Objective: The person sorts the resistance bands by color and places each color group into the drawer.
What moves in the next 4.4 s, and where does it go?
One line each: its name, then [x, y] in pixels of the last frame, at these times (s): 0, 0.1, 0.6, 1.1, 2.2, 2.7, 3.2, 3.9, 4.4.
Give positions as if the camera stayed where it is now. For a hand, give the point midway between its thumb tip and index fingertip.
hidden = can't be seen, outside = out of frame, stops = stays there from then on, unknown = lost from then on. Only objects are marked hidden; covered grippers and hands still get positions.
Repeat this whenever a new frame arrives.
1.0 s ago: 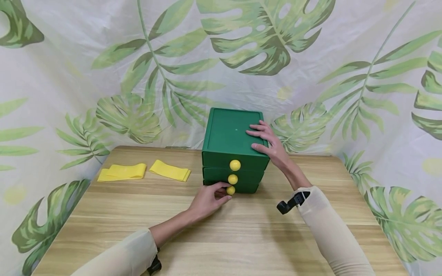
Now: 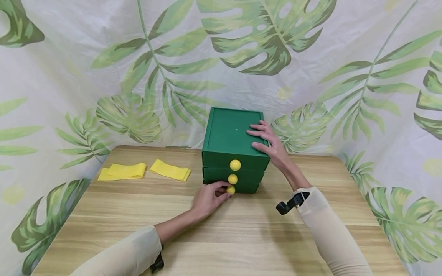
green drawer with yellow knob: [233, 189] [233, 189] [233, 189] [232, 191] [232, 202] stops
left hand: [223, 190] [223, 190] [224, 190] [225, 198] [225, 221] [225, 226] [223, 228] [189, 185] [179, 177]

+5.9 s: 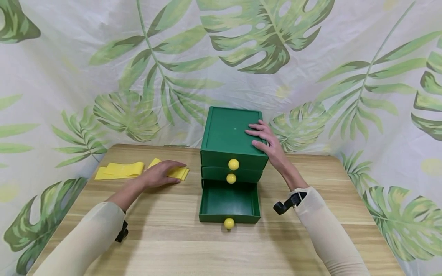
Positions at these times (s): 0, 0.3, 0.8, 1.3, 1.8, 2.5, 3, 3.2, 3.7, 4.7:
yellow resistance band: [174, 172] [175, 172] [176, 173] [177, 170] [175, 171] [176, 172] [178, 175] [183, 176] [200, 185] [222, 197]
left hand: [176, 172] [177, 173] [179, 174] [178, 170] [176, 166] [171, 161] [173, 164] [178, 167] [195, 176] [219, 195]

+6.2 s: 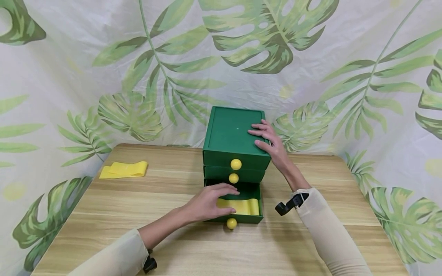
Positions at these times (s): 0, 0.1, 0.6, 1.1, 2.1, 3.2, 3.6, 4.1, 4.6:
yellow resistance band: [124, 170] [124, 170] [124, 170] [124, 170] [124, 170] [124, 170] [135, 171] [137, 170] [144, 169]
left hand: [229, 202] [227, 203] [208, 197] [179, 188] [142, 170] [140, 168] [140, 168] [141, 167] [143, 165]

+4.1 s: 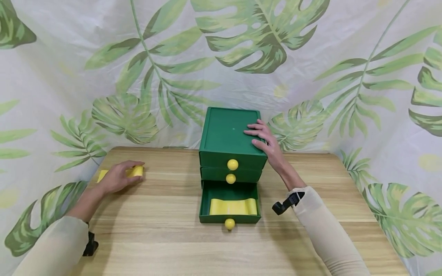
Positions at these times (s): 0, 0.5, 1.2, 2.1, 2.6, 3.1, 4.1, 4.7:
yellow resistance band: [131, 172] [139, 171] [140, 174] [162, 167] [176, 168] [188, 170] [207, 185] [219, 196]
left hand: [137, 170] [139, 168] [139, 164] [156, 159] [167, 162] [180, 163] [204, 179] [220, 193]

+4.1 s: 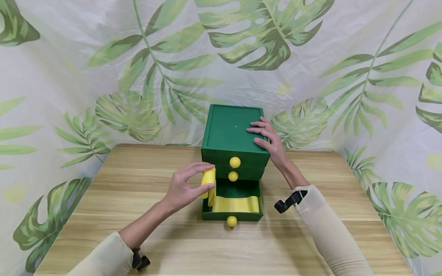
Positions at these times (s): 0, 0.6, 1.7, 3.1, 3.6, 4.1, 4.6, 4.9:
yellow resistance band: [209, 183] [221, 193] [238, 204] [229, 200] stops
left hand: [206, 177] [222, 191] [235, 197] [225, 224] [226, 224] [226, 218] [224, 211] [226, 208]

